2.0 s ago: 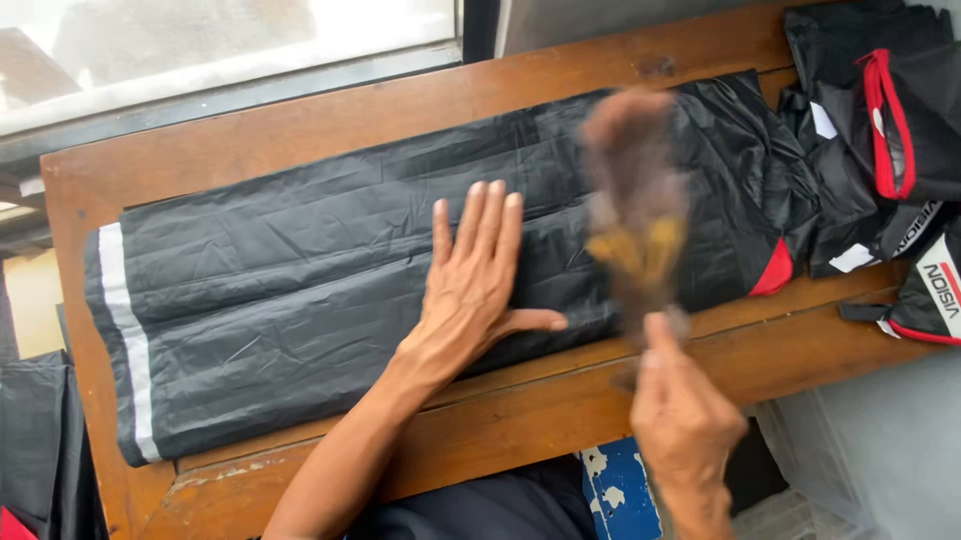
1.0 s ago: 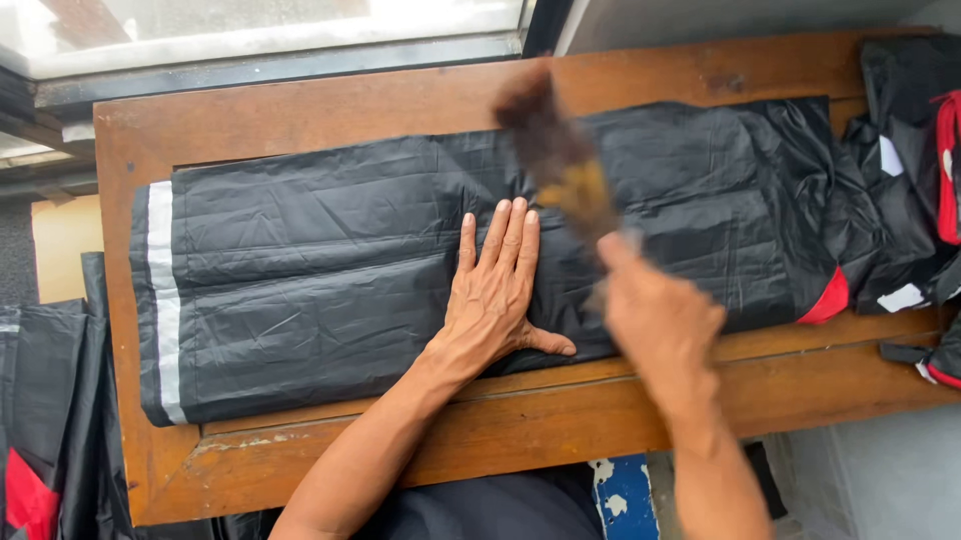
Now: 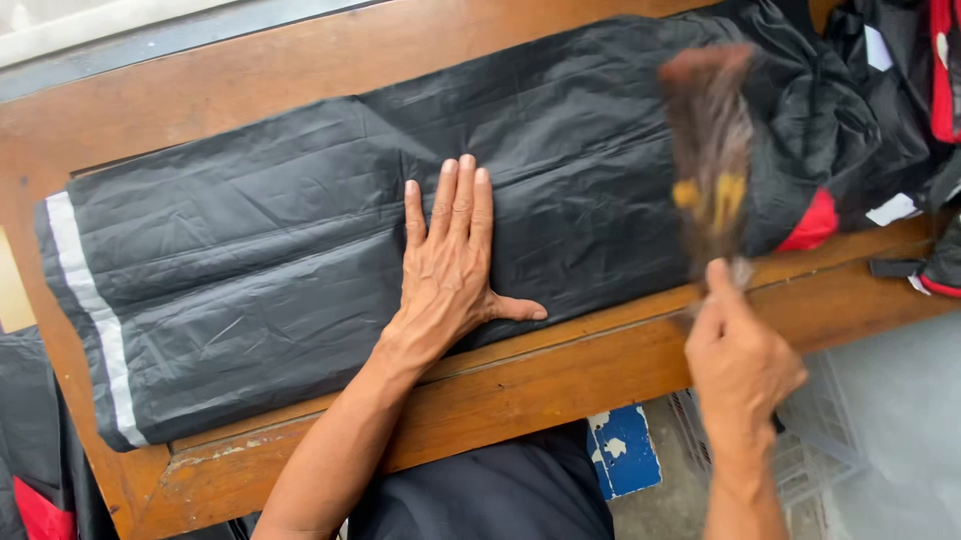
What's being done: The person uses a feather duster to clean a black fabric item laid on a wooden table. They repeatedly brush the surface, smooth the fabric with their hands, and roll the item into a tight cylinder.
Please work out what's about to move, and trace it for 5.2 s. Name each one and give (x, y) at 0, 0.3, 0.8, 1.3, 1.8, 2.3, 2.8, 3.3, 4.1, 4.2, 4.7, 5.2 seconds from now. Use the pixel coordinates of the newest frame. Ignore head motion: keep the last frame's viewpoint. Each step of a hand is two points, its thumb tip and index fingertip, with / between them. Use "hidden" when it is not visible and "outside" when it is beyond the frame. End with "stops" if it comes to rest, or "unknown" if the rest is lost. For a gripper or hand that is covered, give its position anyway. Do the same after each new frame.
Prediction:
brown feather duster: (710, 195) (543, 255) (687, 203) (593, 171) (437, 198) (531, 213) (449, 261) (327, 263) (313, 291) (307, 289) (156, 356) (242, 329)
left hand: (549, 319)/(483, 174) (551, 318)/(482, 176) (549, 318)/(484, 174) (510, 242)/(427, 155) (445, 226)/(380, 152) (411, 223)/(372, 153) (400, 209)/(359, 147) (440, 269)/(383, 210) (331, 275)/(269, 242) (330, 277)/(266, 244) (189, 337)/(115, 308) (298, 308)/(186, 286)
right hand: (728, 295)/(723, 270) (589, 343)/(579, 312) (692, 313)/(695, 283) (621, 290)/(618, 250) (491, 287)/(465, 258) (574, 295)/(564, 267) (472, 355)/(455, 312) (411, 351)/(427, 355) (327, 222)/(324, 185) (311, 238)/(307, 193) (303, 242)/(300, 197) (322, 228)/(317, 191)

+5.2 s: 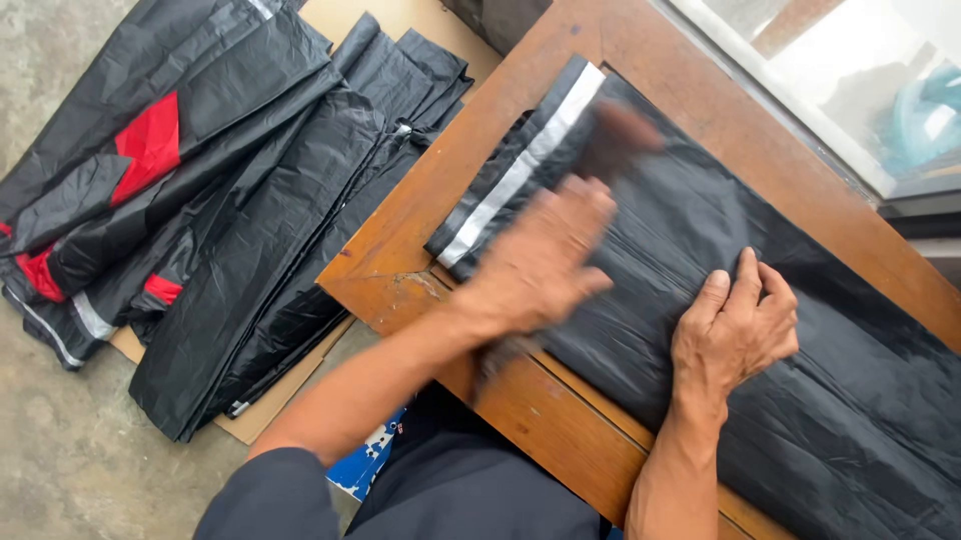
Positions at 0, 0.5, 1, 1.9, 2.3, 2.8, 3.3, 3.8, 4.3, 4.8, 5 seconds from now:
brown feather duster: (553, 247) (710, 352) (743, 377) (821, 408) (846, 439) (846, 439) (846, 439) (824, 443) outside outside outside
black garment with white stripe and red patch: (736, 318) (736, 318) (736, 318) (736, 318) (736, 318) (736, 318) (736, 318) (689, 302) (684, 299) (704, 306) (695, 305)
left hand: (607, 282)/(604, 203) (759, 374)/(795, 307) (858, 436)/(905, 405) (821, 433)/(850, 377) (794, 401)/(824, 356) (579, 257)/(580, 193) (776, 350)/(804, 288) (696, 238)/(712, 173) (703, 239)/(733, 155) (651, 216)/(709, 147) (635, 196)/(677, 161)
right hand: (723, 276)/(748, 253) (702, 349)/(751, 322) (764, 439)/(773, 444) (789, 477)/(823, 443) (817, 396)/(848, 365) (785, 376)/(800, 355) (761, 357)/(797, 336) (787, 410)/(820, 396) outside (910, 395)/outside (897, 382)/outside

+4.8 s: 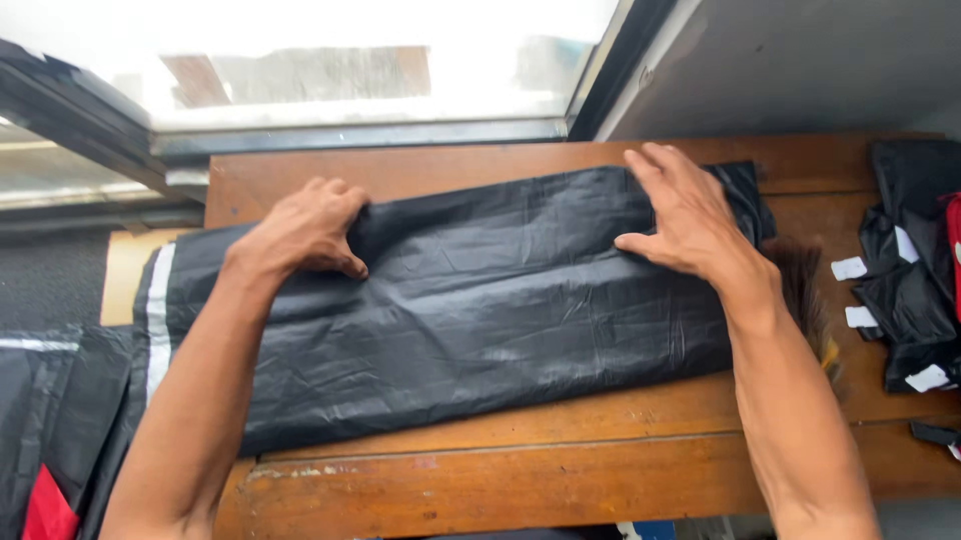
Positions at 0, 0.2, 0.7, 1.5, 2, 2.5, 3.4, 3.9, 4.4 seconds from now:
black garment with white stripe and red patch: (466, 300) (469, 302) (477, 279) (490, 293) (493, 305) (494, 326) (501, 321) stops
left hand: (363, 282)/(366, 209) (347, 278)/(360, 230) (290, 242)/(266, 229) (274, 356)/(267, 303) (281, 346)/(311, 331) (292, 418)/(215, 352) (581, 380)/(603, 319) (609, 370)/(648, 335) (611, 352)/(647, 323)
right hand: (619, 242)/(627, 151) (614, 237)/(601, 161) (690, 180)/(674, 174) (683, 302)/(642, 269) (619, 353)/(619, 311) (598, 365)/(601, 349) (646, 348)/(646, 339) (608, 337)/(639, 294) (636, 282)/(678, 238)

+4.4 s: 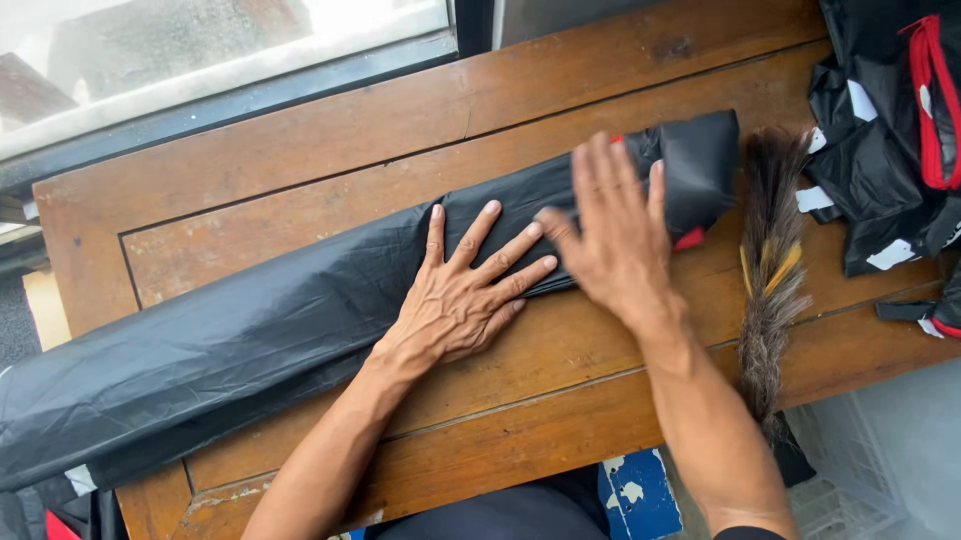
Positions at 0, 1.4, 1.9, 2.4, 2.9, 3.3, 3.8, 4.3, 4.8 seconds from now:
brown feather duster: (770, 273) (770, 273) (770, 273) (770, 273) (770, 273) (770, 273) (588, 258) (575, 257) (649, 215)
left hand: (522, 301)/(557, 259) (550, 300)/(576, 251) (542, 285)/(565, 239) (555, 292)/(582, 252) (558, 303)/(586, 260) (552, 304)/(581, 263) (552, 302)/(571, 269) (541, 295)/(553, 279) (583, 284)/(614, 248)
right hand: (539, 212)/(577, 147) (671, 155)/(733, 105) (475, 218)/(519, 150) (621, 161)/(671, 105) (685, 161)/(723, 111) (777, 328)/(847, 293) (618, 332)/(601, 289) (598, 316)/(590, 270) (692, 281)/(670, 233)

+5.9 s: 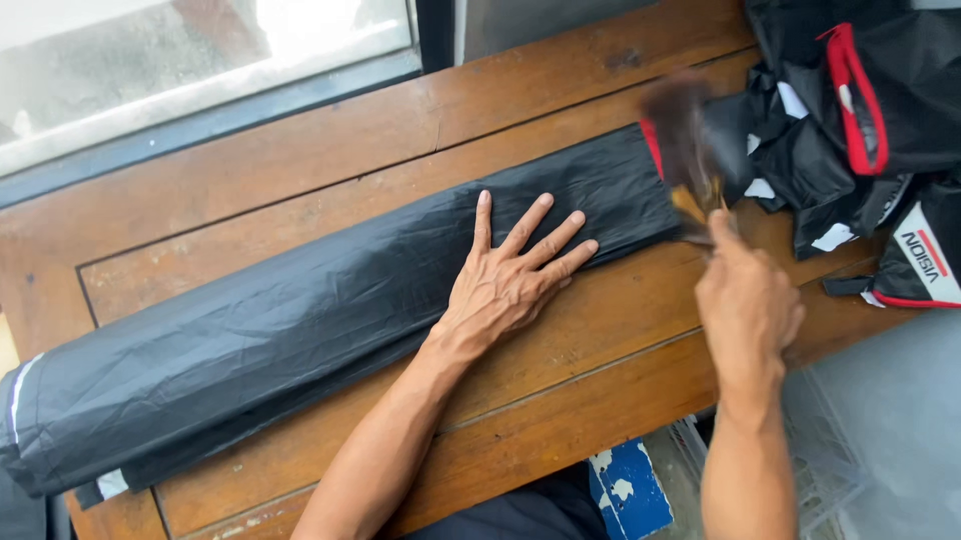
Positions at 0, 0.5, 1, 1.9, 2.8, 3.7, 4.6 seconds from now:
brown feather duster: (697, 195) (645, 214) (576, 227) (636, 202) (776, 213) stops
left hand: (570, 278)/(596, 244) (524, 306)/(539, 255) (467, 318)/(490, 304) (469, 315)/(487, 303) (481, 321)/(488, 313) (521, 313)/(489, 227) (530, 313)/(485, 212)
right hand: (721, 261)/(711, 220) (668, 267)/(661, 231) (620, 274)/(589, 238) (663, 262)/(644, 223) (483, 180)/(524, 127) (385, 278)/(422, 170) (458, 251)/(502, 155)

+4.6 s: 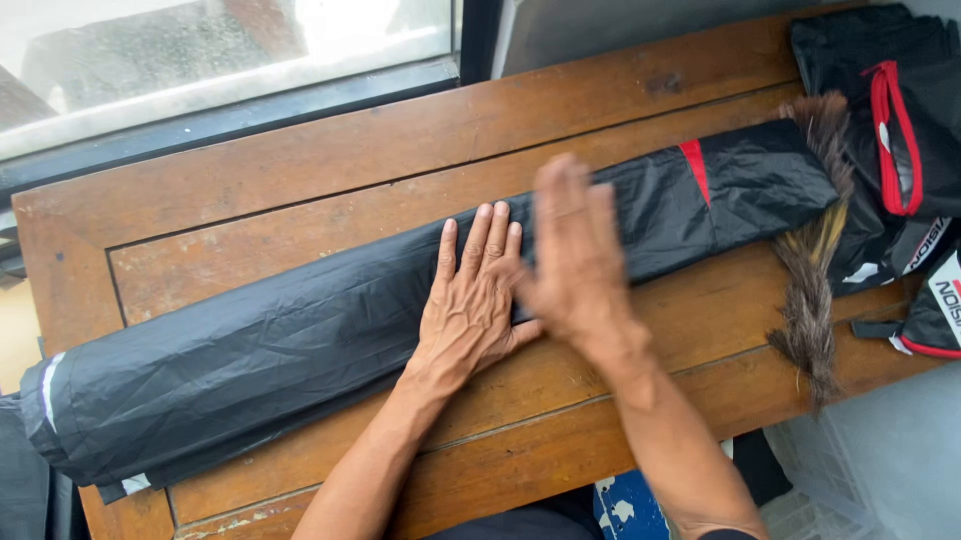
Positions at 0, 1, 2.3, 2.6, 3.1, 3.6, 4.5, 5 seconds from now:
black garment with white stripe and red patch: (451, 288) (451, 288) (451, 288) (476, 278) (495, 257) (526, 232) stops
left hand: (555, 331)/(518, 226) (577, 312)/(539, 217) (581, 311)/(541, 213) (568, 323)/(511, 218) (484, 334)/(384, 245) (501, 318)/(409, 226) (392, 367)/(254, 289) (468, 262)/(352, 206)
right hand: (490, 265)/(542, 172) (548, 262)/(585, 175) (629, 192)/(685, 134) (537, 244)/(566, 173) (530, 236)/(568, 169) (494, 233)/(540, 159) (393, 251)/(422, 182) (428, 236)/(427, 186)

